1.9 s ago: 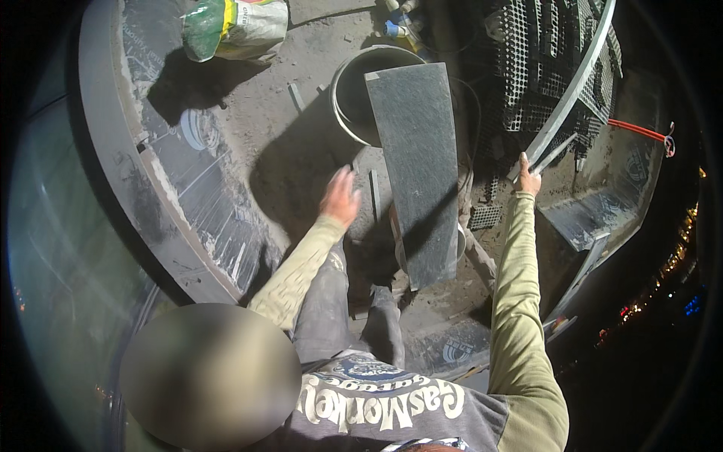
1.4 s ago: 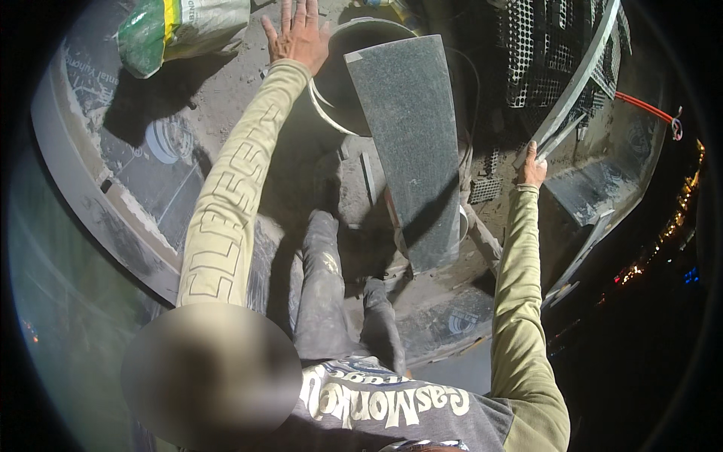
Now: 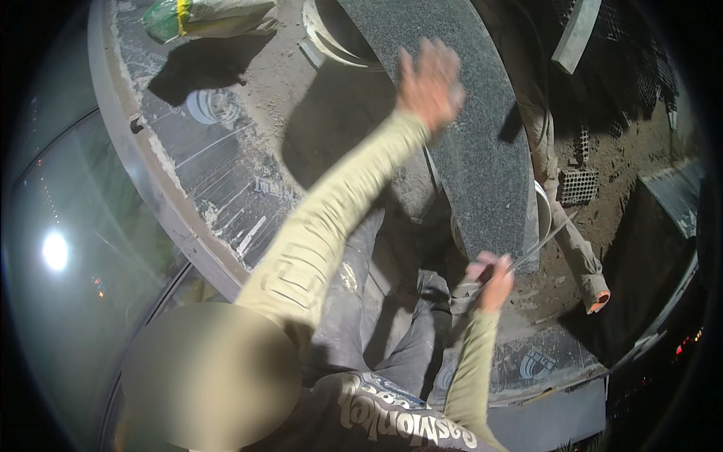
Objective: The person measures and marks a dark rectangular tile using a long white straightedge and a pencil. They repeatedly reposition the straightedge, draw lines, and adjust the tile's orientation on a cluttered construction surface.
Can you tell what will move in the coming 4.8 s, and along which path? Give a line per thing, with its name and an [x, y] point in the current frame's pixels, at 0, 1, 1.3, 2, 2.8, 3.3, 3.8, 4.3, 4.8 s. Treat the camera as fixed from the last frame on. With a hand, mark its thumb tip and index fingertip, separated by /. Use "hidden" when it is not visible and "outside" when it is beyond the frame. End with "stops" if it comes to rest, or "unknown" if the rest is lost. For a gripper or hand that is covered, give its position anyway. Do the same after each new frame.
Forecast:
dark rectangular tile: [472, 119] [472, 119] [472, 119] [472, 119] [472, 119] [448, 120] [442, 156] [531, 291] [510, 123]
thin pointed tile offcut: [537, 246] [482, 343] [493, 326] [495, 260] [489, 186] [438, 237] [494, 300] [551, 374] [681, 154]
left hand: [462, 92]/[456, 57] [452, 312]/[475, 308] [433, 274]/[445, 257] [397, 47]/[397, 17] [307, 78]/[300, 71] [494, 71]/[502, 61] [524, 188]/[514, 149] [627, 357]/[622, 318] [445, 104]/[471, 118]
right hand: [510, 257]/[489, 256] [478, 336]/[465, 334] [485, 321]/[470, 319] [470, 266]/[453, 275] [449, 219]/[447, 216] [445, 224]/[427, 212] [447, 213]/[438, 189] [553, 352]/[554, 327] [661, 140]/[614, 170]

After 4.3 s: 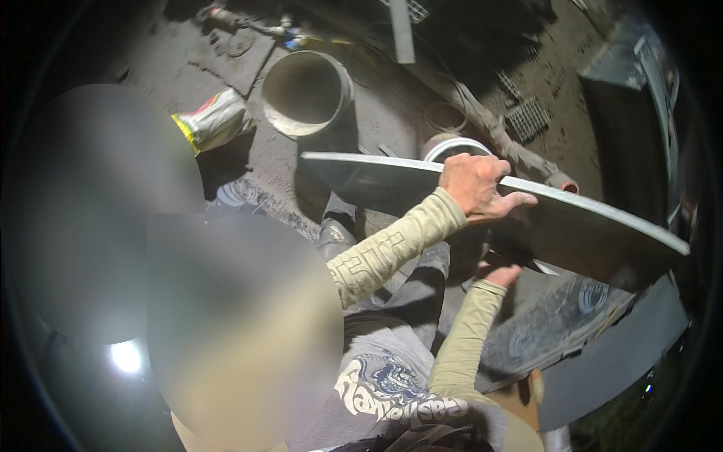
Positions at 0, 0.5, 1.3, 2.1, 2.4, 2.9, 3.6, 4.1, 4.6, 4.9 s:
dark rectangular tile: [491, 215] [396, 121] [354, 133] [358, 132] [379, 139] stops
thin pointed tile offcut: [537, 266] [434, 57] [341, 74] [368, 77] [453, 209] [474, 273] [336, 299] [282, 305] [293, 342] [293, 342]
left hand: [527, 199]/[498, 178] [327, 147]/[348, 142] [339, 158]/[355, 170] [366, 155]/[364, 173] [358, 179]/[358, 175] [455, 271]/[452, 269] [297, 313]/[287, 316] [307, 303]/[300, 303] [336, 294]/[323, 286] [382, 312]/[378, 306]
right hand: [523, 246]/[515, 228] [428, 71]/[436, 106] [371, 102]/[378, 103] [393, 112]/[395, 104] [456, 234]/[461, 237] [472, 275]/[469, 267] [468, 284]/[465, 277] [493, 308]/[492, 299] [493, 315]/[491, 313] [508, 316]/[506, 317]

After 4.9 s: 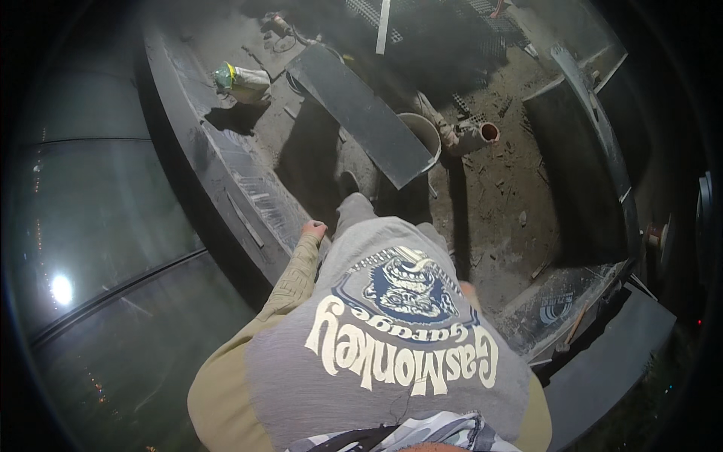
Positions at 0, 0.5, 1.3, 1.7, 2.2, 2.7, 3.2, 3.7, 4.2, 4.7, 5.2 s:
left hand: [326, 227]/[323, 226] [295, 244]/[297, 244] [244, 144]/[247, 143] [232, 134]/[235, 135] [288, 73]/[284, 67] [315, 70]/[305, 49] [293, 64]/[294, 51] [267, 93]/[261, 101] [266, 93]/[262, 96] [274, 90]/[272, 91] [279, 89]/[278, 89]
right hand: [455, 282]/[452, 284] [442, 176]/[440, 174] [372, 163]/[370, 164] [348, 111]/[346, 114] [352, 132]/[346, 146] [371, 146]/[362, 160] [314, 138]/[324, 149] [319, 111]/[306, 118] [312, 127]/[310, 139] [311, 125]/[316, 132] [332, 138]/[336, 150]

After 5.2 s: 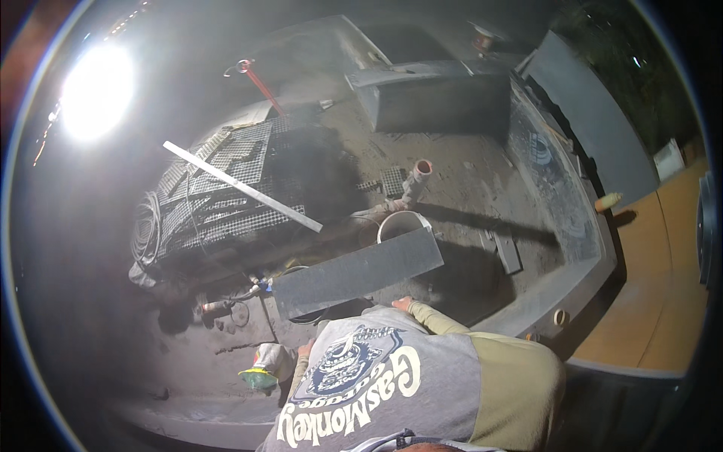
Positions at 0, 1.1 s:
left hand: [316, 341]/[313, 343] [313, 359]/[312, 357]

